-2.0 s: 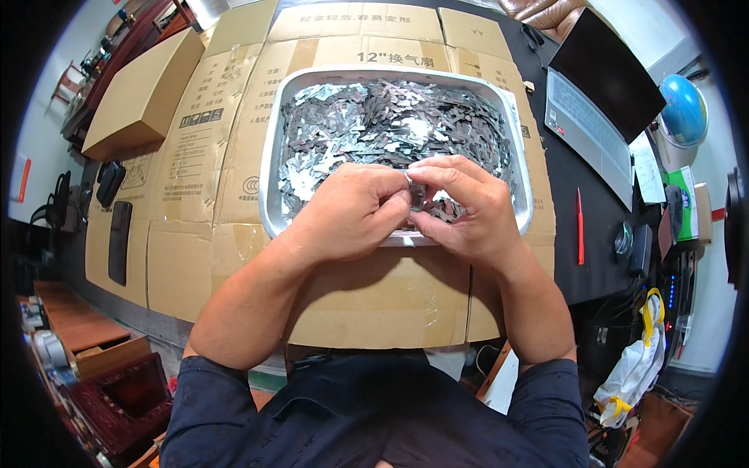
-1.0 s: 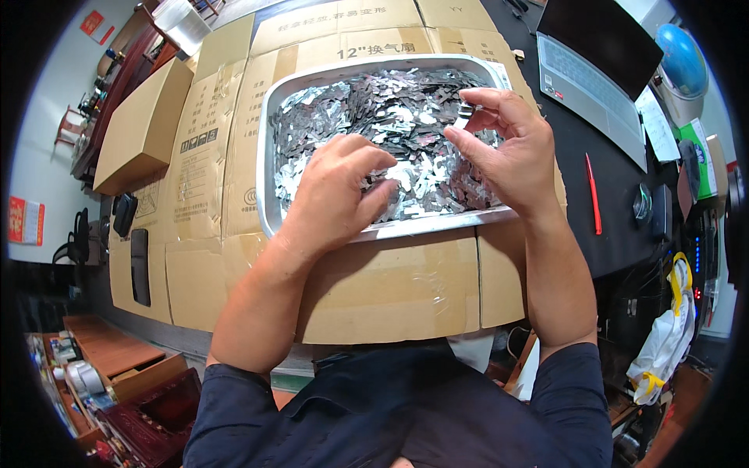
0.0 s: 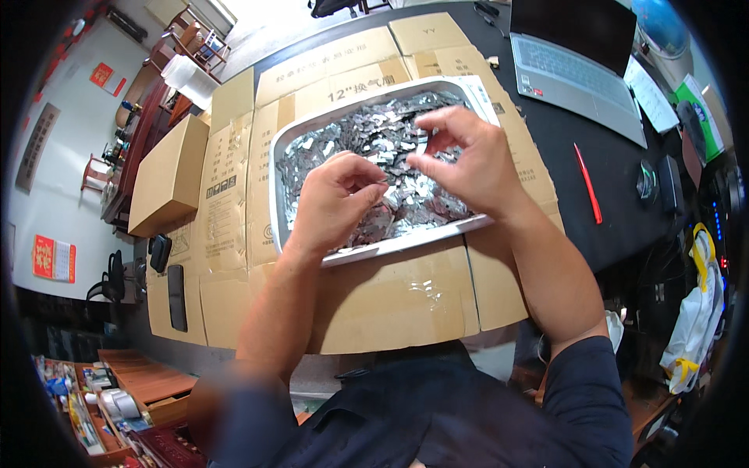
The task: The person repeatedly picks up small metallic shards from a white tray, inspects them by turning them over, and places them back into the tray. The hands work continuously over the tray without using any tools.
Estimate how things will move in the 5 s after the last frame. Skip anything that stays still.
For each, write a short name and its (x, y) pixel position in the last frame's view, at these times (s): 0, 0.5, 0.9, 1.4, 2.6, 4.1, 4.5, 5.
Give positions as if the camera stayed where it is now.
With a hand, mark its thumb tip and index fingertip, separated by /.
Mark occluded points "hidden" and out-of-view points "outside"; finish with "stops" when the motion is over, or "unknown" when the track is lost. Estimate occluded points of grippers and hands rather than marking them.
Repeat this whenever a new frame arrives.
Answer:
small stack of metal shards: (423, 142) (403, 182) (415, 180) (408, 184) (408, 177) (404, 185) (411, 171) (427, 151)
left hand: (381, 189)/(379, 180) (398, 186)/(395, 181) (406, 187)/(408, 187) (395, 182)/(406, 177) (401, 183)/(407, 180) (346, 159)/(346, 183) (334, 143)/(312, 118) (306, 160)/(303, 154)
right hand: (412, 160)/(418, 125) (400, 198)/(396, 165) (411, 197)/(405, 163) (404, 203)/(395, 171) (407, 199)/(398, 159) (403, 205)/(392, 166) (407, 191)/(403, 154) (425, 168)/(423, 129)

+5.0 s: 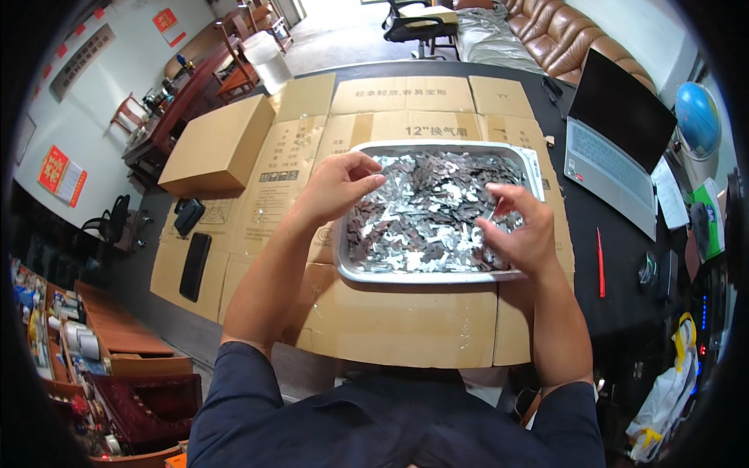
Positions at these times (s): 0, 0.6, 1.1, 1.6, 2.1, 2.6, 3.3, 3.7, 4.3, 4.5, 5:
small stack of metal shards: (490, 207) (511, 188) (504, 193) (490, 204) (481, 214) (464, 228) (464, 225) (461, 232) (457, 215) (460, 224) (459, 222)
left hand: (380, 181)/(377, 174) (452, 237)/(453, 225) (450, 247)/(445, 236) (447, 242)/(445, 231) (457, 223)/(452, 210) (453, 226)/(449, 205) (457, 222)/(455, 213) (464, 242)/(467, 235) (460, 226)/(464, 215) (465, 237)/(463, 197) (467, 253)/(472, 200)
right hand: (483, 220)/(493, 189) (500, 200)/(514, 172) (493, 205)/(508, 175) (479, 216)/(490, 188) (472, 229)/(480, 199) (458, 246)/(463, 211) (460, 245)/(466, 208) (459, 247)/(457, 213) (482, 217)/(480, 216) (468, 224)/(469, 208) (459, 241)/(464, 244)

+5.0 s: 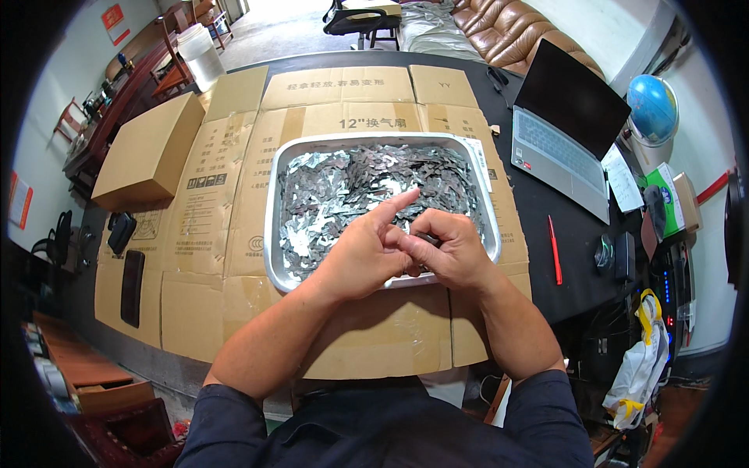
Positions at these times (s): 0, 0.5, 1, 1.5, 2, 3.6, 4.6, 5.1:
small stack of metal shards: (401, 220) (401, 218) (400, 216) (419, 232) (407, 222) (401, 223) (410, 241) (409, 238)
left hand: (412, 254)/(414, 195) (424, 257)/(418, 281) (405, 228)/(406, 258) (417, 246)/(426, 249) (411, 235)/(426, 251) (400, 236)/(399, 208) (399, 232)/(406, 231) (393, 231)/(399, 228)
right hand: (402, 242)/(408, 244) (413, 231)/(417, 240) (430, 219)/(427, 221) (407, 243)/(406, 224) (432, 217)/(405, 218) (428, 219)/(427, 202) (400, 250)/(398, 218) (396, 250)/(390, 217)

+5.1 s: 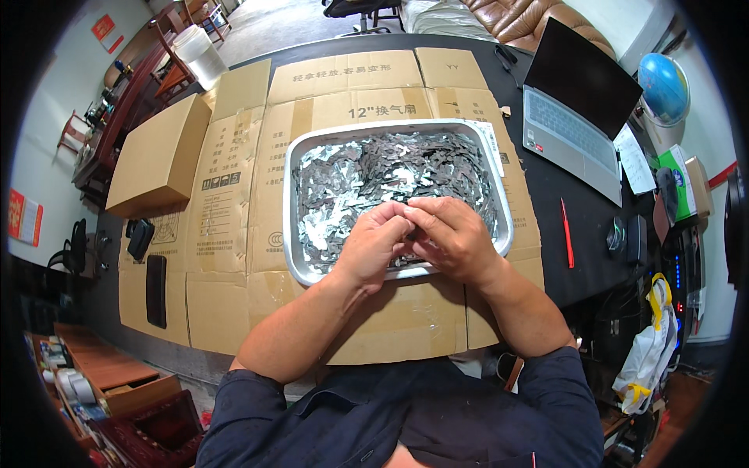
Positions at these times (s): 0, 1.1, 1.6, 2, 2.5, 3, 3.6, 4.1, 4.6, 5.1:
small stack of metal shards: (424, 228) (422, 219) (411, 214) (414, 219) (415, 224) (413, 218) (422, 229) (413, 219) (416, 227) (412, 232)
left hand: (408, 221)/(414, 218) (413, 229)/(429, 221) (418, 224)/(420, 211) (419, 234)/(418, 226) (421, 232)/(425, 225) (416, 224)/(420, 216) (418, 238)/(423, 231) (413, 223)/(416, 216) (414, 235)/(414, 230) (410, 241)/(410, 237)
right hand: (411, 240)/(404, 209) (416, 237)/(419, 205) (423, 243)/(414, 194) (426, 233)/(410, 211) (421, 228)/(408, 214) (441, 200)/(443, 199) (431, 208)/(438, 215) (425, 224)/(427, 219) (431, 224)/(428, 216) (426, 231)/(426, 222)

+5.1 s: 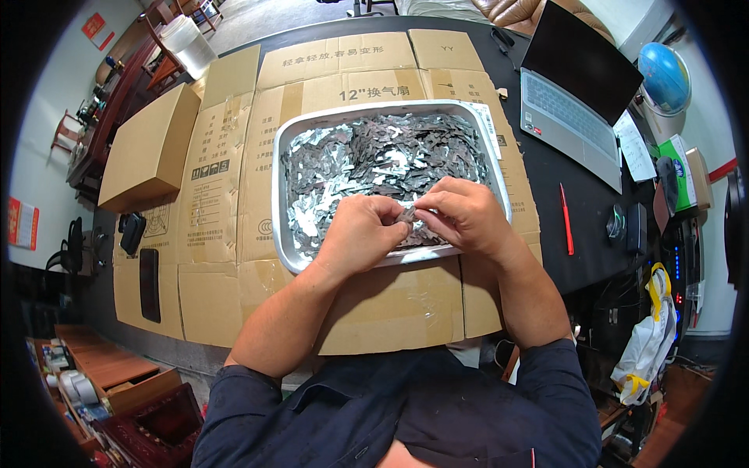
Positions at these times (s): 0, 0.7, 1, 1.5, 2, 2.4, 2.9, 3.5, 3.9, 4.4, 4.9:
small stack of metal shards: (406, 216) (408, 211) (411, 209) (396, 176) (391, 162) (388, 155) (367, 151) (397, 186) (400, 188) (402, 197) (408, 199)
left hand: (404, 226)/(403, 222) (406, 223)/(405, 221) (409, 222)/(410, 223) (402, 189)/(406, 183) (403, 175)/(407, 169) (399, 167)/(404, 159) (381, 164)/(387, 157) (400, 198)/(406, 194) (408, 204)/(417, 195) (408, 213)/(420, 213) (417, 216)/(430, 221)
right hand: (420, 215)/(420, 206) (431, 198)/(431, 192) (434, 188)/(440, 183) (622, 341)/(613, 323) outside outside (402, 193)/(397, 138) (401, 212)/(399, 171) (398, 216)/(390, 175) (402, 229)/(394, 184) (404, 215)/(397, 184)

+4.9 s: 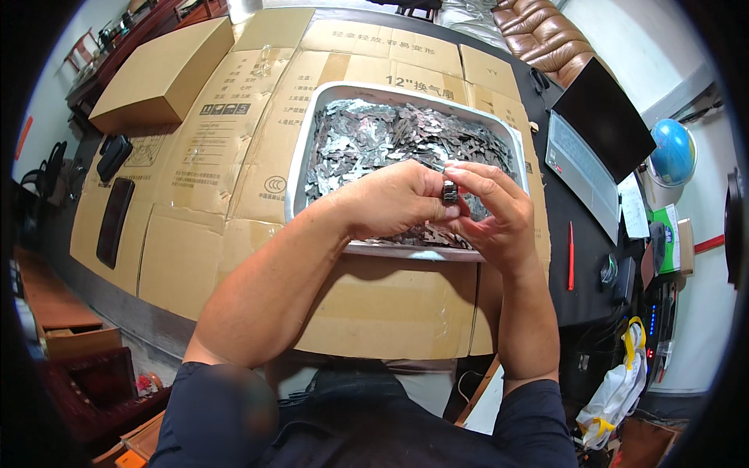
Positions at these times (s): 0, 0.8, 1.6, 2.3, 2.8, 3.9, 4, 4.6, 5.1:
small stack of metal shards: (449, 192) (458, 188) (456, 181) (454, 180) (454, 183) (457, 186) (457, 186) (457, 184) (462, 181)
left hand: (455, 212)/(463, 222) (456, 192)/(466, 186) (452, 198)/(464, 182) (451, 198)/(459, 181) (452, 202)/(463, 185) (455, 206)/(461, 189) unknown

